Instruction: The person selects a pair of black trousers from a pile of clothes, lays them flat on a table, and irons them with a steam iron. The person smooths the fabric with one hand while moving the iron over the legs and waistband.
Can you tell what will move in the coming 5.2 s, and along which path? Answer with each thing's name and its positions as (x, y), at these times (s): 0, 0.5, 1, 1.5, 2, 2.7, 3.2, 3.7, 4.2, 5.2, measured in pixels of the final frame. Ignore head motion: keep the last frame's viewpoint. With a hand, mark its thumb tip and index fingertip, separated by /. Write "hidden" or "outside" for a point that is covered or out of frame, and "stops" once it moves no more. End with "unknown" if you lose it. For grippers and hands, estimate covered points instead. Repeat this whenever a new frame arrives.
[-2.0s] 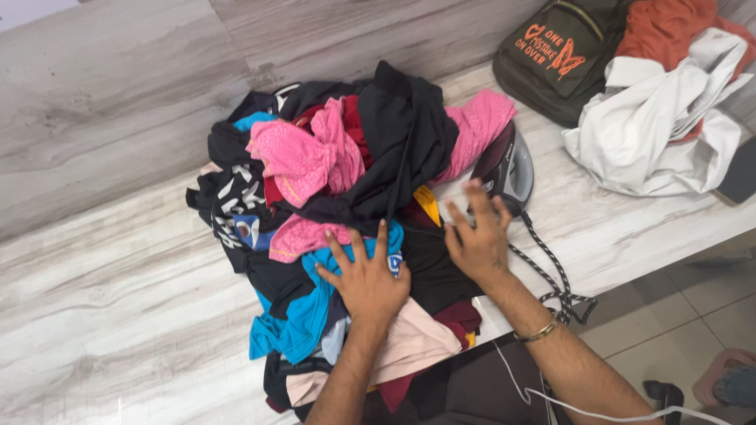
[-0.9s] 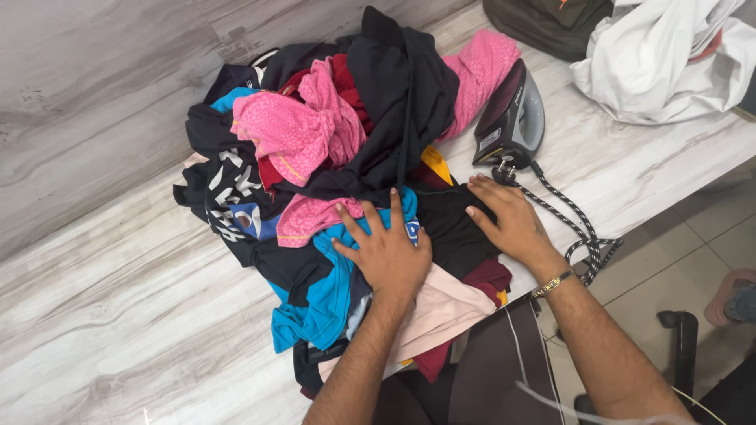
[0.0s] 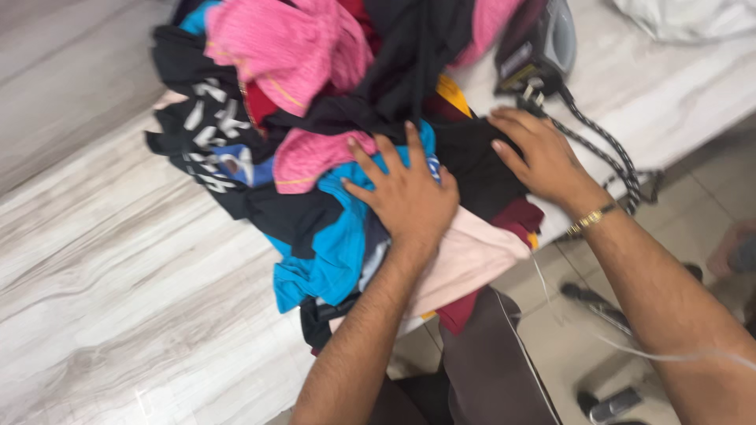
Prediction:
black trousers: (413, 53) (413, 53) (413, 53) (413, 53) (413, 53) (413, 53) (309, 121) (198, 194) (206, 194) (430, 106)
pile of mixed clothes: (325, 171) (325, 171) (325, 171) (325, 171) (325, 171) (331, 188) (240, 230) (138, 308) (114, 338) (66, 294)
pink dotted garment: (289, 47) (289, 47) (289, 47) (289, 47) (289, 47) (289, 47) (211, 138) (337, 191) (345, 191) (339, 201)
red garment: (358, 18) (358, 18) (358, 18) (358, 18) (358, 18) (358, 18) (234, 72) (141, 148) (164, 158) (302, 110)
left hand: (444, 170)/(407, 122) (449, 175)/(414, 127) (449, 203)/(425, 148) (451, 202)/(423, 144) (454, 206)/(430, 148) (415, 211)/(411, 170) (227, 273)/(225, 245) (119, 345)/(87, 340) (272, 252)/(232, 226) (123, 340)/(55, 324)
right hand: (495, 145)/(491, 119) (499, 147)/(495, 124) (501, 149)/(494, 121) (504, 145)/(500, 122) (509, 147)/(503, 123) (496, 115)/(501, 87) (302, 171)/(281, 99) (396, 150)/(370, 124) (457, 302)/(458, 288) (460, 83)/(484, 56)

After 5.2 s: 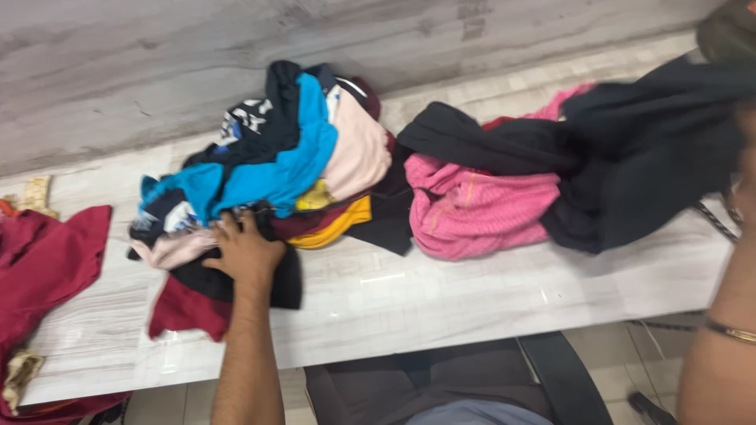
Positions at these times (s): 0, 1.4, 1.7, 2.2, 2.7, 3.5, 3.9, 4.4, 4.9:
black trousers: (614, 159) (582, 147) (563, 185) (518, 202) (548, 175) (380, 193) (506, 158) (556, 207) (525, 189)
pile of mixed clothes: (266, 195) (154, 211) (150, 207) (146, 203) (143, 203) (102, 231) (87, 232) (81, 239) (81, 239)
pink dotted garment: (478, 210) (277, 226) (283, 215) (265, 216) (264, 222) (210, 248) (206, 242) (194, 239) (180, 280)
red garment: (499, 124) (388, 162) (384, 169) (341, 153) (248, 172) (215, 175) (189, 175) (169, 186) (182, 199)
left hand: (282, 245)/(248, 213) (222, 235)/(234, 206) (249, 244)/(247, 197) (369, 181)/(378, 159) (276, 199)/(271, 168) (276, 191)/(262, 161) (236, 198)/(227, 171) (217, 203)/(203, 172) (254, 224)/(248, 196)
right hand: (664, 148)/(692, 133) (672, 104)/(731, 97) (615, 159)/(656, 137) (526, 198)/(544, 155) (577, 181)/(597, 147) (367, 209)/(364, 177) (513, 157)/(519, 138) (583, 210)/(590, 193) (513, 210)/(520, 188)

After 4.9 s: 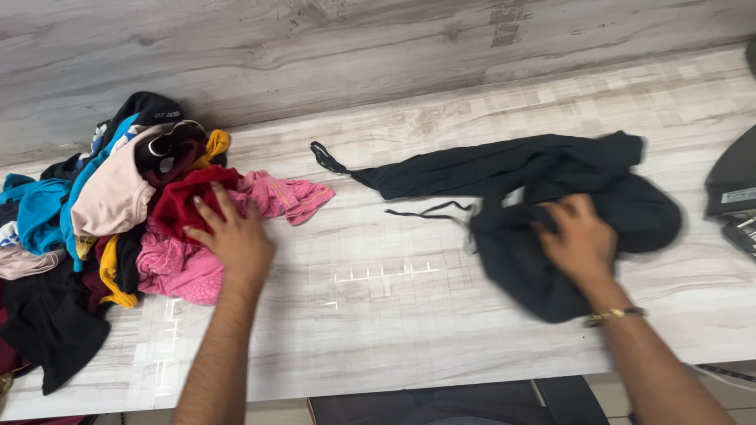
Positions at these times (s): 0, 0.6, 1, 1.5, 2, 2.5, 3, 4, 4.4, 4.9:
black trousers: (549, 207) (494, 257) (572, 178) (453, 223) (477, 114) (504, 198) (482, 184) (453, 197) (434, 193) (435, 197)
left hand: (264, 228)/(258, 199) (414, 232)/(425, 205) (319, 161)/(321, 142) (268, 220)/(276, 193) (424, 332)/(402, 275) (474, 271)/(482, 200) (368, 219)/(400, 188) (294, 253)/(325, 239) (307, 279)/(337, 255) (309, 286)/(321, 265)
right hand: (535, 227)/(544, 206) (584, 247)/(558, 227) outside (696, 149)/(686, 96) outside (523, 299)/(527, 276) (570, 299)/(561, 302) (705, 185)/(700, 162) (567, 264)/(583, 239) (609, 269)/(609, 250)

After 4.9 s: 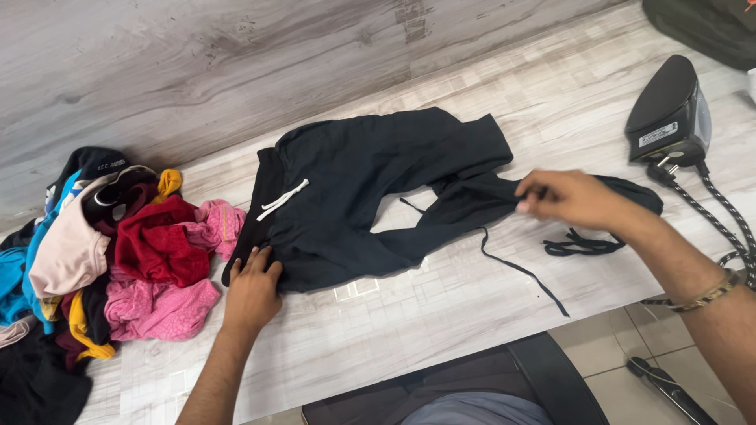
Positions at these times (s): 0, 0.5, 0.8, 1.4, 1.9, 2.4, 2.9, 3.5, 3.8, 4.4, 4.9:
black trousers: (372, 183) (374, 184) (373, 185) (377, 181) (394, 187) (386, 199) (395, 137) (403, 225) (408, 232) (417, 224) (423, 215)
left hand: (270, 290)/(278, 267) (292, 281)/(306, 251) (276, 285)/(291, 256) (326, 293)/(313, 246) (326, 272)/(329, 250) (304, 253)/(306, 226) (194, 189)/(198, 169) (264, 342)/(294, 294) (340, 237)/(345, 217) (362, 217)/(339, 177) (571, 241)/(572, 205)
right hand: (528, 211)/(526, 195) (545, 175)/(540, 175) (540, 131)/(553, 115) (573, 188)/(565, 171) (581, 188)/(594, 162) (580, 192)/(580, 190) (685, 73)/(684, 60) (659, 274)/(640, 261) (547, 187)/(548, 178) (602, 203)/(623, 182) (737, 118)/outside

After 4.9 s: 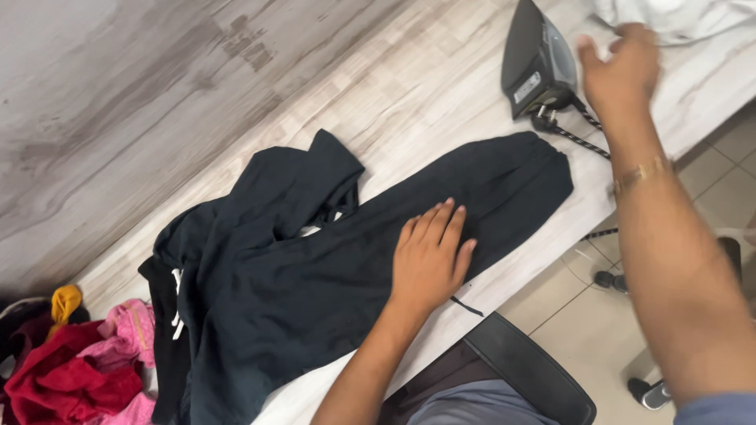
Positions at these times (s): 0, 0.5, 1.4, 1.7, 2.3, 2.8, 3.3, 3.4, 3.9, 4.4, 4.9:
steam iron: (537, 65) (535, 83) (534, 198) (516, 196) (525, 207) (490, 217) (459, 212) (438, 205) (418, 217) (421, 214) (479, 183)
left hand: (474, 242)/(461, 205) (482, 250)/(463, 198) (478, 235)/(448, 190) (469, 234)/(437, 192) (469, 232)/(433, 192) (467, 232)/(434, 190) (398, 231)/(382, 200) (376, 224)/(363, 200) (400, 200)/(382, 172) (444, 209)/(386, 170) (380, 260)/(349, 225)
right hand: (586, 49)/(616, 35) (557, 56)/(558, 64) (519, 184)/(509, 128) (498, 177)/(494, 138) (512, 187)/(501, 149) (476, 189)/(477, 151) (442, 179)/(446, 146) (421, 176)/(428, 142) (386, 195)/(369, 168) (399, 187)/(397, 169) (472, 169)/(478, 124)

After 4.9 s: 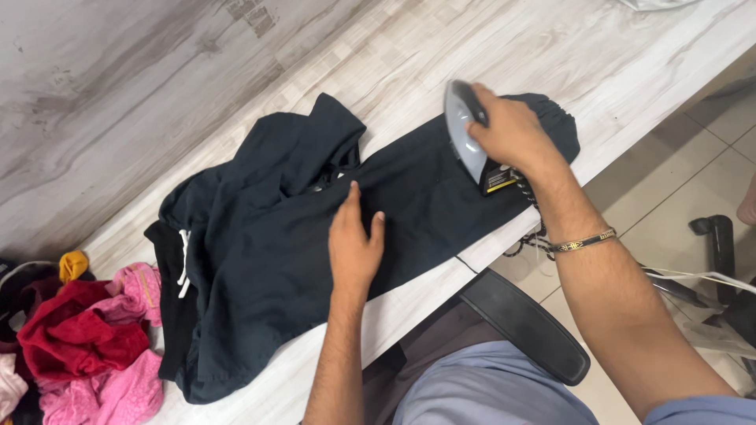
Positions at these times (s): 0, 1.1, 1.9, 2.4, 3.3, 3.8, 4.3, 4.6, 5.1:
steam iron: (475, 136) (465, 148) (448, 169) (425, 175) (447, 156) (435, 162) (338, 258) (319, 257) (441, 171)
left hand: (380, 216)/(351, 182) (397, 230)/(352, 198) (381, 230)/(347, 202) (378, 235)/(345, 206) (380, 236)/(346, 210) (383, 236)/(347, 211) (320, 275)/(284, 258) (315, 284)/(271, 273) (346, 263)/(300, 248)
right hand: (470, 130)/(476, 86) (461, 140)/(464, 94) (438, 164)/(442, 114) (416, 173)/(420, 127) (439, 154)/(448, 111) (428, 155)/(434, 110) (327, 260)/(312, 215) (309, 258)/(293, 215) (432, 167)/(443, 121)

